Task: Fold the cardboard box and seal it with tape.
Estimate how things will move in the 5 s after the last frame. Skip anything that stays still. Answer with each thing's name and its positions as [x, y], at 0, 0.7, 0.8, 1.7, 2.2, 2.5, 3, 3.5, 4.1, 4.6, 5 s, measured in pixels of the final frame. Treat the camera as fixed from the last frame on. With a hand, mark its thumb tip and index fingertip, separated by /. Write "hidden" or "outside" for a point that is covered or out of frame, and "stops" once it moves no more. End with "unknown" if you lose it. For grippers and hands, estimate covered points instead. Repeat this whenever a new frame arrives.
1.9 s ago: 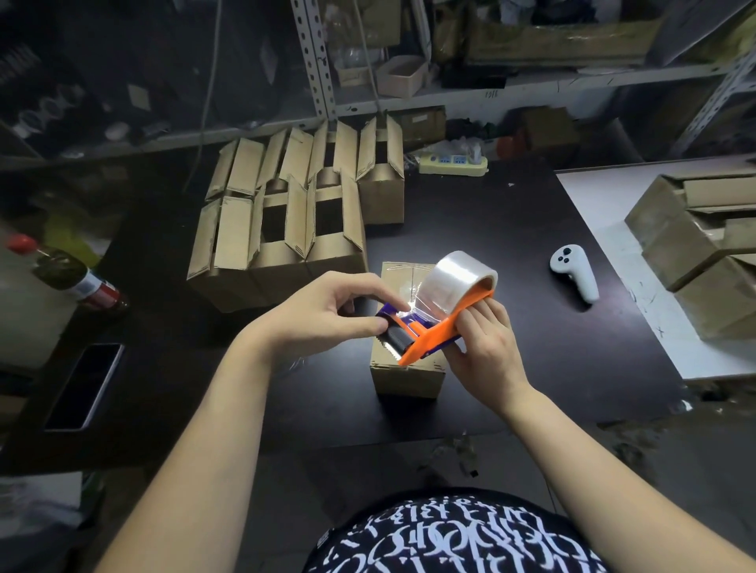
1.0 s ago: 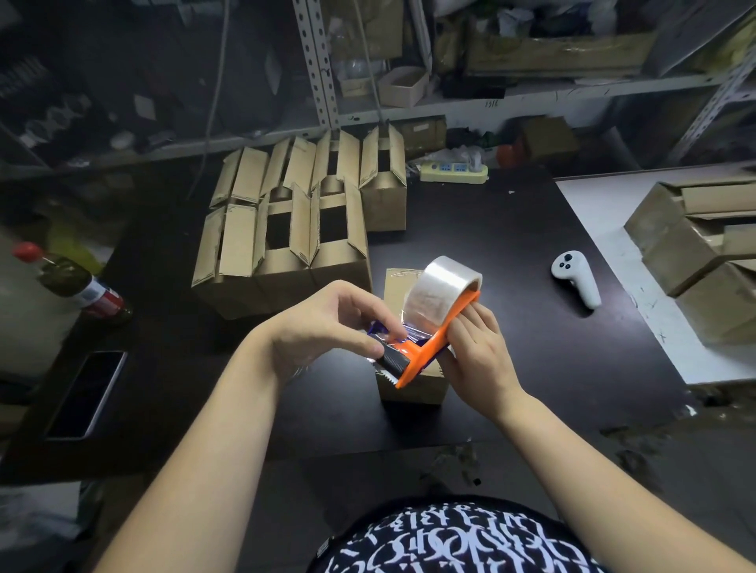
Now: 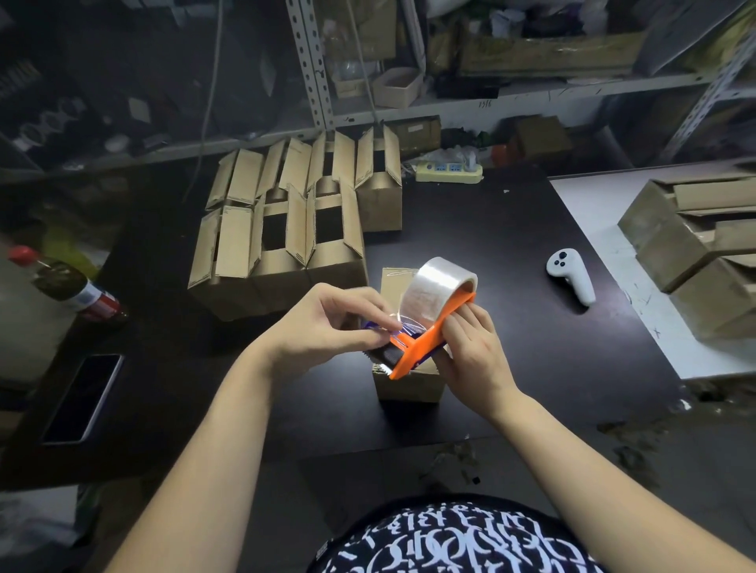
orange and blue tape dispenser: [423, 321] [406, 324] [406, 324] [398, 338] [400, 329] [408, 327] [422, 308] [469, 328] [481, 326] [498, 313] [498, 353]
strip of clear tape: hidden hidden hidden hidden hidden hidden [381, 261] [379, 258] [403, 250] [456, 276] [419, 298]
left hand: [387, 336]/[400, 326] [367, 311]/[374, 316] [365, 313]/[377, 318] [373, 313]/[378, 324] [361, 289]/[367, 289] [368, 292]/[372, 262] [363, 242]/[374, 244] [352, 237]/[362, 237] [376, 227]/[385, 234] [432, 275]/[442, 277] [406, 287]/[416, 279]
right hand: [428, 333]/[434, 324] [400, 358]/[422, 332] [402, 357]/[421, 333] [396, 359]/[424, 348] [399, 352]/[417, 346] [407, 350]/[433, 344] [421, 332]/[455, 332] [470, 350]/[496, 351] [482, 339]/[499, 343] [504, 299]/[511, 337] [484, 363]/[510, 367]

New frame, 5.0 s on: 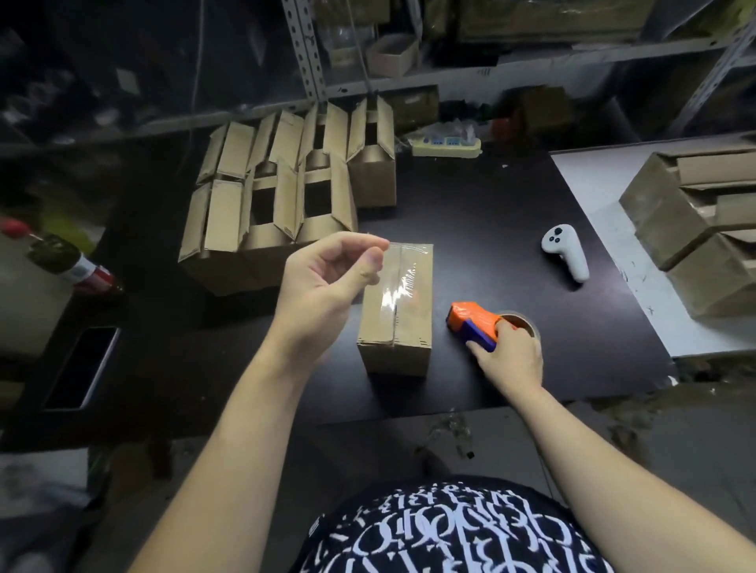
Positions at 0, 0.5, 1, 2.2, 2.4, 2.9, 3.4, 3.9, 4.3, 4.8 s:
strip of clear tape: [392, 266] [374, 289] [385, 324] [390, 340] [391, 342] [396, 347] [394, 346] [401, 348] [406, 347] [411, 341]
left hand: [379, 254]/[389, 246] [361, 258]/[375, 260] [333, 299]/[342, 294] [335, 322]/[340, 324] [336, 322]/[337, 320] [358, 336]/[357, 336] [353, 345]/[360, 333] [358, 351]/[364, 325] [370, 352]/[376, 338] [374, 346]/[378, 341]
right hand: [471, 338]/[497, 342] [390, 305]/[368, 304] [427, 341]/[431, 334] [439, 334]/[446, 335] [438, 338]/[443, 338] [429, 341]/[430, 345] [433, 349]/[435, 344] [440, 355]/[440, 332] [433, 354]/[431, 341] [439, 346]/[437, 337]

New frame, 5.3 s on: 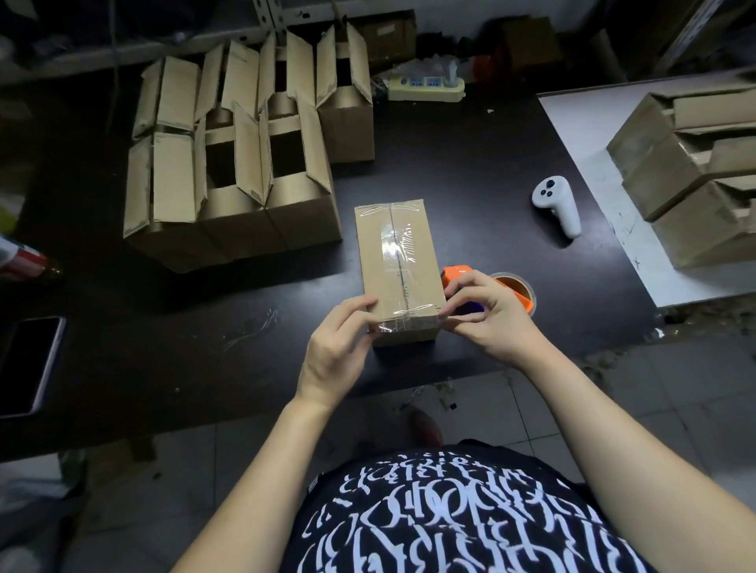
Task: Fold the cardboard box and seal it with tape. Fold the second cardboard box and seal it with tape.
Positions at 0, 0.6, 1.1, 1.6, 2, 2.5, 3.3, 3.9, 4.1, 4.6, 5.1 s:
small cardboard box: [400, 271] [401, 268] [401, 265] [402, 262] [398, 262] [401, 261] [402, 255] [401, 212] [419, 180] [470, 118] [473, 115]
left hand: [371, 331]/[372, 321] [374, 327]/[366, 311] [371, 328]/[364, 309] [368, 331]/[366, 324] [381, 306]/[376, 289] [406, 312]/[379, 308] [375, 314]/[352, 282] [374, 252]/[364, 233] [399, 208]/[397, 197] [467, 139]/[449, 133] [349, 110]/[357, 91]
right hand: [439, 326]/[439, 315] [442, 321]/[449, 302] [438, 318]/[449, 302] [447, 318]/[451, 300] [427, 303]/[440, 285] [416, 310]/[433, 282] [425, 315]/[435, 275] [418, 246]/[417, 225] [438, 200]/[436, 192] [495, 125]/[511, 126] [358, 95]/[379, 75]

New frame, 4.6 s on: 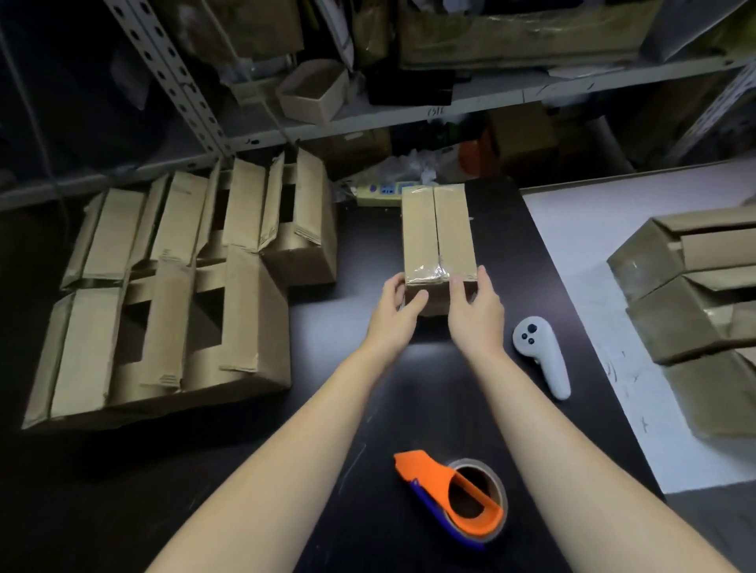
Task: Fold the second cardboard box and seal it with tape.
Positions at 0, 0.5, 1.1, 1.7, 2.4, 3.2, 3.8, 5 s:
orange and blue tape dispenser: [455, 496] [455, 496] [455, 496] [455, 496] [455, 496] [455, 496] [455, 496] [283, 546]
small cardboard box: [299, 217] [296, 215] [320, 275] [326, 463] [275, 548] [274, 555] [277, 556] outside
left hand: [423, 295]/[408, 277] [276, 280]/[283, 262] [237, 321]/[242, 292] [198, 489]/[193, 454] [179, 557]/[166, 527] [208, 565]/[195, 540] [216, 549]/[208, 518] [148, 547]/[162, 515]
right hand: [457, 279]/[480, 268] [296, 248]/[326, 214] [368, 279]/[353, 262] [404, 494]/[375, 484] [325, 542]/[302, 537] [318, 546]/[317, 525] [324, 540]/[313, 516] outside

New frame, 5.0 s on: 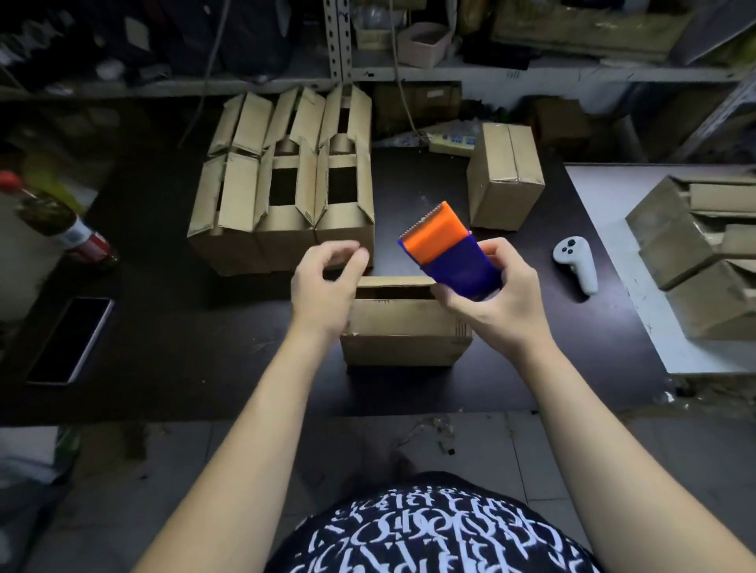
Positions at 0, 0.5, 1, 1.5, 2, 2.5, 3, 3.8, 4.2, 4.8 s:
orange and blue tape dispenser: [452, 254] [432, 259] [446, 270] [444, 264] [458, 255] [457, 254] [442, 278] [440, 285] stops
left hand: [359, 251]/[358, 245] [388, 218]/[396, 223] [335, 208]/[346, 213] [313, 217]/[326, 225] [331, 235]/[325, 213] [375, 314]/[344, 251] [368, 320]/[328, 262] [374, 314]/[327, 262] [372, 318]/[326, 270] [310, 297]/[323, 307]
right hand: [431, 291]/[461, 261] [422, 299]/[456, 252] [452, 311]/[471, 265] [451, 302]/[457, 254] [450, 285]/[473, 235] [453, 268]/[467, 235] [439, 277]/[449, 257] [452, 276]/[455, 260] stops

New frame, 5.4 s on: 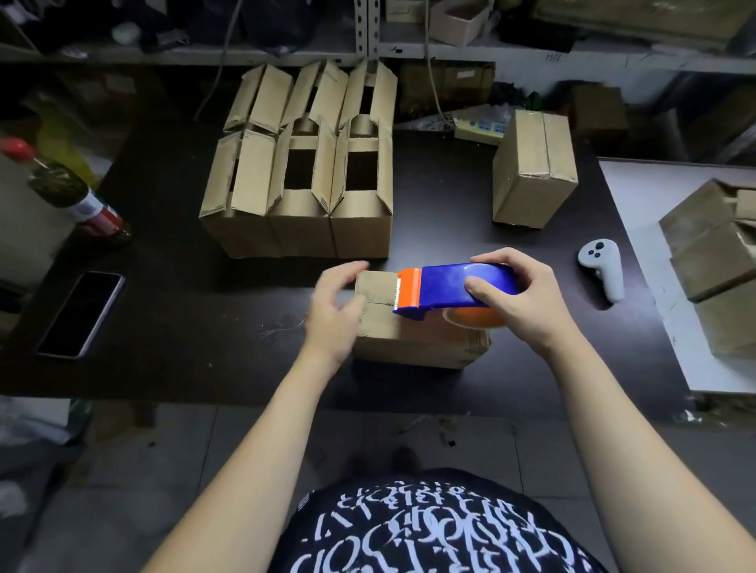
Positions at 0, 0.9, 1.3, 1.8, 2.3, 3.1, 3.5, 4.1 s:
orange and blue tape dispenser: [457, 292] [494, 291] [548, 298] [544, 310] [547, 312] [529, 328] [528, 332] [546, 289]
small cardboard box: [417, 324] [431, 316] [435, 315] [438, 315] [439, 312] [448, 307] [448, 309] [462, 289]
left hand: [359, 295]/[361, 265] [395, 316]/[389, 281] [395, 318]/[389, 280] [482, 327]/[450, 285] [476, 351]/[456, 277] [488, 347]/[459, 276] [490, 342]/[457, 271] [497, 280]/[454, 232]
right hand: [471, 281]/[474, 264] [498, 285]/[492, 268] [555, 294]/[545, 281] [553, 311]/[546, 295] [561, 318]/[558, 304] [536, 331]/[544, 342] [521, 321]/[550, 338] [547, 293]/[552, 315]

